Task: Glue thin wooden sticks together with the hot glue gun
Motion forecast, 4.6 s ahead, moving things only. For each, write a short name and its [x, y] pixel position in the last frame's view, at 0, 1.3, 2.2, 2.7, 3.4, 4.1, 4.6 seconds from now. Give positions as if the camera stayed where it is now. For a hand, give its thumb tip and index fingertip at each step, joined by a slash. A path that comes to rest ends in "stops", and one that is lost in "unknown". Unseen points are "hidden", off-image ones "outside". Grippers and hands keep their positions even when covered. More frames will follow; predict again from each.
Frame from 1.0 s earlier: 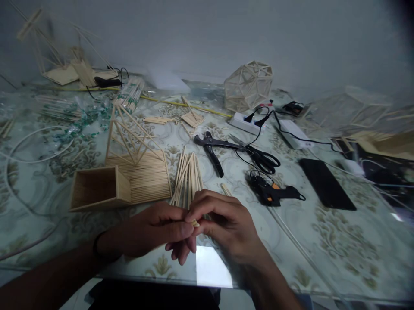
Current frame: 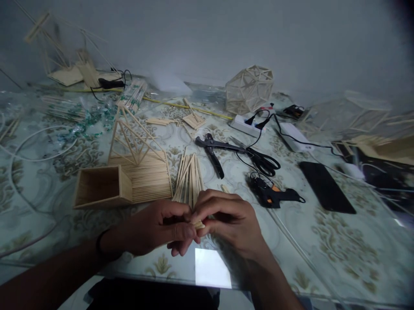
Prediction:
glued pair of long wooden sticks: [197, 226] [193, 216] [192, 206] [186, 206] [164, 236] [161, 230] [174, 237]
left hand: [201, 230]/[192, 244] [195, 220]/[191, 228] [190, 210]/[189, 218] [186, 206]/[185, 216] [195, 220]/[186, 231] [191, 210]/[183, 220] [189, 202]/[180, 212]
right hand: [191, 232]/[190, 222] [196, 226]/[192, 209] [187, 212]/[191, 206] [187, 200]/[189, 207] [200, 221]/[197, 211] [201, 198]/[203, 201] [233, 172]/[236, 170]

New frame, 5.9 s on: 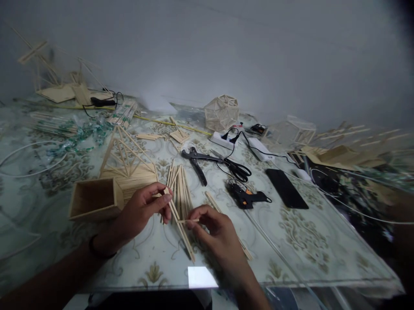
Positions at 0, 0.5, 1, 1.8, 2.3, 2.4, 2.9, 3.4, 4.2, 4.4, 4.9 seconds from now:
glued pair of long wooden sticks: [179, 224] [180, 225] [180, 214] [182, 216] [184, 221] [185, 223] [177, 207] [178, 210] stops
glued pair of long wooden sticks: [226, 221] [226, 221] [226, 221] [208, 213] [192, 219] [190, 219] [180, 204] [180, 207] stops
thin wooden toothpick: [188, 221] [186, 227] [187, 222] [187, 214] [188, 217] [190, 217] [184, 202] [184, 203] [184, 209] stops
left hand: [175, 194]/[171, 199] [176, 198]/[172, 199] [184, 220]/[181, 220] [182, 215]/[180, 216] [185, 222]/[184, 222] [186, 223]/[183, 223] [180, 207]/[177, 209] [179, 207]/[177, 210] [180, 210]/[175, 212] [178, 210]/[174, 212] [177, 209]/[176, 209]
right hand: [186, 221]/[191, 223] [180, 227]/[187, 232] [183, 218]/[187, 219] [208, 218]/[211, 222] [193, 217]/[190, 211] [191, 217]/[187, 212] [181, 209]/[179, 203] [178, 209]/[177, 197] [177, 211]/[176, 203] stops

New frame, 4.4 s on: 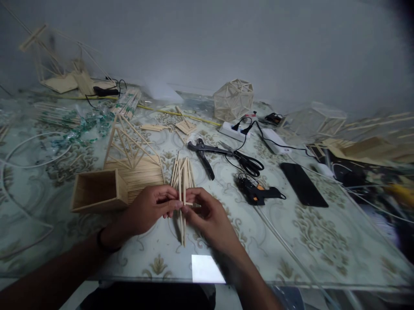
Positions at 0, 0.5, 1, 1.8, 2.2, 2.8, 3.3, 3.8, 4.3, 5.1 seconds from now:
right hand: [179, 208]/[181, 197] [179, 208]/[182, 197] [180, 207]/[183, 197] [180, 207]/[184, 197] [181, 206]/[185, 196] [180, 206]/[183, 197] [180, 208]/[180, 199] [179, 207]/[180, 198] [177, 209]/[182, 206] [180, 204]/[185, 204]

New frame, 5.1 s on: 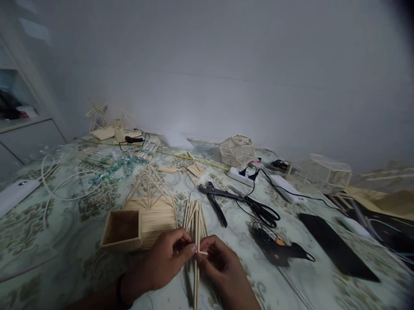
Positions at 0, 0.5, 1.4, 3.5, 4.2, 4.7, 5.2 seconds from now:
glued pair of long wooden sticks: [195, 257] [195, 254] [194, 251] hidden [237, 271] stops
glued pair of long wooden sticks: [199, 256] [198, 253] [198, 254] [242, 269] stops
black hot glue gun: [279, 249] [279, 249] [279, 249] [279, 249] [279, 249] [281, 246] [298, 218]
single long wooden stick: hidden hidden hidden [186, 228] [191, 228] [204, 223] [212, 230]
left hand: [195, 246]/[193, 252] [192, 247]/[193, 253] [196, 247]/[193, 251] [182, 248]/[193, 250] [178, 242]/[187, 240] [197, 246]/[191, 256] [206, 246]/[204, 263]
right hand: [195, 252]/[199, 253] [197, 250]/[199, 247] [194, 254]/[200, 241] [216, 252]/[210, 257] [288, 247]/[287, 249] [292, 259]/[280, 243] [278, 221]/[274, 230]

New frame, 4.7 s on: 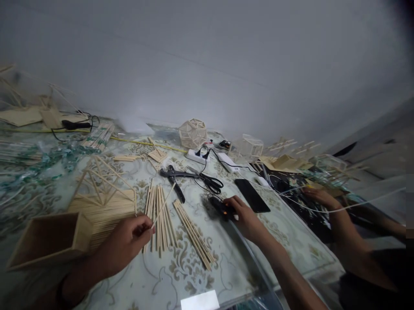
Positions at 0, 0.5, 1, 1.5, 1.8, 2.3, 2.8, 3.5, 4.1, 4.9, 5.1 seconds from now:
black hot glue gun: [221, 208] [229, 185] [213, 194] [199, 194] [200, 195] [197, 190] [196, 186] [200, 181] [179, 189] stops
single long wooden stick: [162, 206] [169, 210] [168, 210] [171, 217] [172, 217] [172, 217] [173, 217] [169, 214] [164, 209] [163, 206] [161, 203]
left hand: [156, 228]/[150, 239] [164, 226]/[163, 241] [157, 224]/[161, 233] [158, 230]/[159, 244] [159, 232]/[160, 246] [160, 233]/[156, 251] [160, 232]/[159, 249] [158, 225]/[163, 239] [156, 218]/[161, 232] [150, 214]/[162, 226] [150, 212]/[161, 224]
right hand: [229, 214]/[222, 205] [219, 189]/[217, 196] [203, 204]/[202, 208] [192, 209]/[203, 216] [191, 212]/[204, 217] [193, 208]/[205, 215] [193, 207]/[204, 215] [204, 197]/[208, 196] [186, 171]/[183, 173] [148, 165]/[150, 162] [143, 162]/[145, 158]

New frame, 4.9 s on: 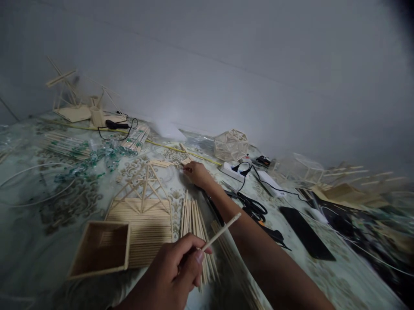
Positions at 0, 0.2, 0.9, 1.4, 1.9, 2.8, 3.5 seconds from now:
single long wooden stick: [219, 234] [216, 230] [206, 222] [212, 235] [213, 240] [215, 243] [215, 243]
short wooden stick piece: hidden hidden [232, 187] [240, 222] [236, 225] stops
left hand: [209, 244]/[215, 259] [208, 242]/[213, 254] [204, 241]/[203, 247] [207, 252]/[206, 263] [203, 258]/[207, 267] [204, 260]/[209, 270] [205, 262]/[210, 272]
right hand: [181, 172]/[182, 168] [176, 168]/[177, 164] [229, 191]/[229, 187] [236, 226]/[242, 218] [234, 230]/[241, 223] stops

